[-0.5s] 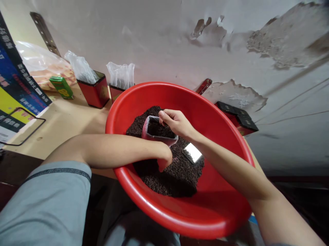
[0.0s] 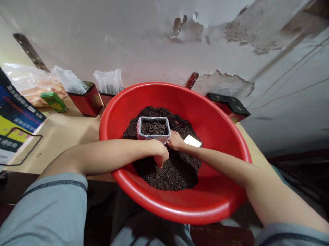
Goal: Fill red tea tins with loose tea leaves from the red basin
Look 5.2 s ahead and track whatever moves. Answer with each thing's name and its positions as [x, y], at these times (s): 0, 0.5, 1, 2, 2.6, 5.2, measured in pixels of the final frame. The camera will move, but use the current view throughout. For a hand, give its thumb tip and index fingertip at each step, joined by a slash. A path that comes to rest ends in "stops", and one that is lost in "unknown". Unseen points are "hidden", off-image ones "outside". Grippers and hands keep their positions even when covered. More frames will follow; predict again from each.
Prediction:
left hand: [158, 169]/[158, 164] [158, 169]/[160, 163] [161, 168]/[159, 160] [160, 169]/[159, 162] [162, 169]/[159, 160] [161, 171]/[165, 167]
right hand: [163, 138]/[163, 135] [169, 108]/[168, 111] [146, 121]/[144, 118] [162, 111]/[156, 104] [162, 136]/[162, 135] [165, 108]/[159, 105]

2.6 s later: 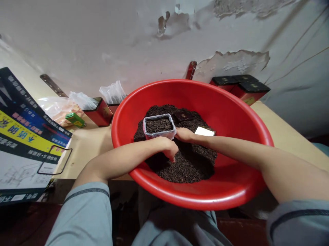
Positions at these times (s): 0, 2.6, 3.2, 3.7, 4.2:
left hand: [174, 164]/[171, 156] [174, 166]/[178, 162] [174, 165]/[175, 160] unknown
right hand: [171, 133]/[171, 132] [167, 105]/[160, 104] [172, 118]/[176, 123] [160, 92]/[165, 104] [159, 110]/[152, 107]

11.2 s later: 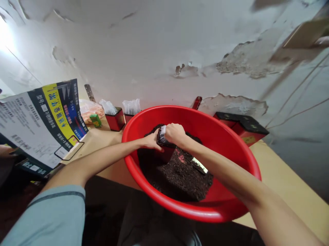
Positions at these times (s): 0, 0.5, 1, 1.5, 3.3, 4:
red tea tin: [164, 148] [178, 160] [198, 178] [186, 144] [170, 151] [165, 153]
clear plastic liner bag: [162, 135] [179, 153] [189, 156] [184, 133] [166, 148] hidden
black tin lid: hidden hidden hidden hidden [183, 138] [165, 145]
right hand: [164, 132]/[165, 129] [178, 149]/[163, 129] [184, 154]/[161, 143] [184, 130]/[187, 133] [189, 140]/[183, 134] [168, 147]/[167, 137]

